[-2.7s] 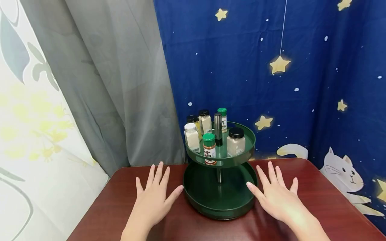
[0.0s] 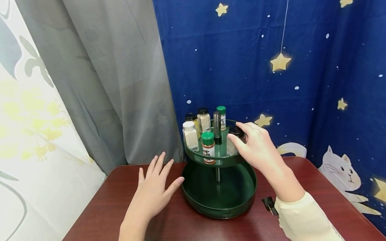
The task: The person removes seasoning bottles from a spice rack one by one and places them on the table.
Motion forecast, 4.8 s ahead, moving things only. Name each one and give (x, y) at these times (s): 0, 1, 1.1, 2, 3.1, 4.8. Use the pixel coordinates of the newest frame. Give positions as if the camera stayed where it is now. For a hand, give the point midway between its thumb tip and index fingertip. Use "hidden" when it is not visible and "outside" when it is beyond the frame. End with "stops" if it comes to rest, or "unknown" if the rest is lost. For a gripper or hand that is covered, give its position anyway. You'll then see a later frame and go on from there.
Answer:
wide black-lidded jar of gray seasoning: (235, 142) (234, 136) (236, 135) (255, 155) (274, 201) (290, 233)
right hand: (230, 129) (238, 121) (241, 120) (262, 150) (267, 193) (284, 219)

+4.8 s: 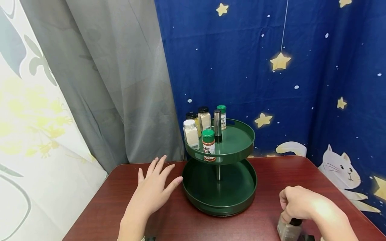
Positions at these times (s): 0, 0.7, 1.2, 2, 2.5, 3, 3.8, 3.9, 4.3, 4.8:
green-capped bottle of red seasoning: (209, 145) (209, 145) (209, 145) (209, 145) (209, 145) (209, 145) (208, 146) (208, 146) (209, 143) (213, 135)
right hand: (283, 216) (274, 207) (266, 199) (240, 174) (219, 136) (199, 137) (198, 137) (198, 138) (200, 134) (206, 127)

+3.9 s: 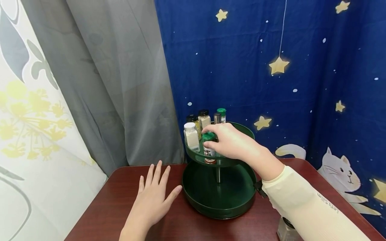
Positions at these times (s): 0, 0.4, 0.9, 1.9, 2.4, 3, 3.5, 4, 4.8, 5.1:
green-capped bottle of red seasoning: (209, 148) (209, 145) (213, 137) (241, 183) (244, 202) (252, 218) (260, 230) stops
right hand: (199, 140) (200, 136) (207, 129) (242, 176) (243, 198) (249, 215) (254, 222) (253, 221) (252, 220) (248, 220)

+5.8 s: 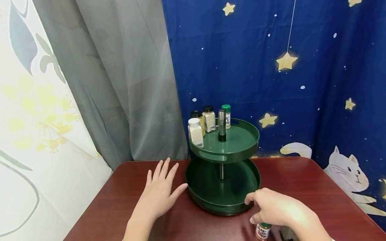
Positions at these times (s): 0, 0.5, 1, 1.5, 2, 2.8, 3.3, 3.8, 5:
white-capped bottle of pale seasoning: (196, 133) (196, 133) (196, 133) (196, 133) (196, 133) (196, 133) (196, 133) (196, 133) (209, 138)
right hand: (246, 216) (245, 216) (244, 216) (243, 216) (230, 206) (208, 143) (193, 127) (188, 127) (203, 132)

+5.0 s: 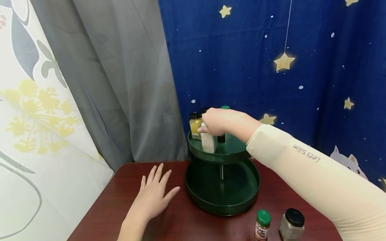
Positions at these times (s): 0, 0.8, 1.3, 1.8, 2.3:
white-capped bottle of pale seasoning: (207, 139) (209, 140) (209, 133) (209, 128) hidden
right hand: (201, 133) (197, 132) (197, 126) (197, 120) unknown

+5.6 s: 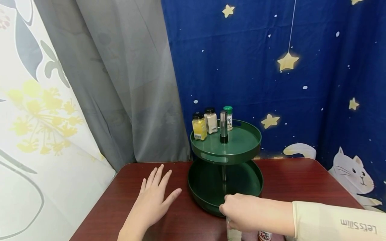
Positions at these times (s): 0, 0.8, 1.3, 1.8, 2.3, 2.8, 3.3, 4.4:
right hand: (225, 225) (227, 225) (226, 224) (225, 216) (220, 210) (213, 195) (202, 170) (190, 119)

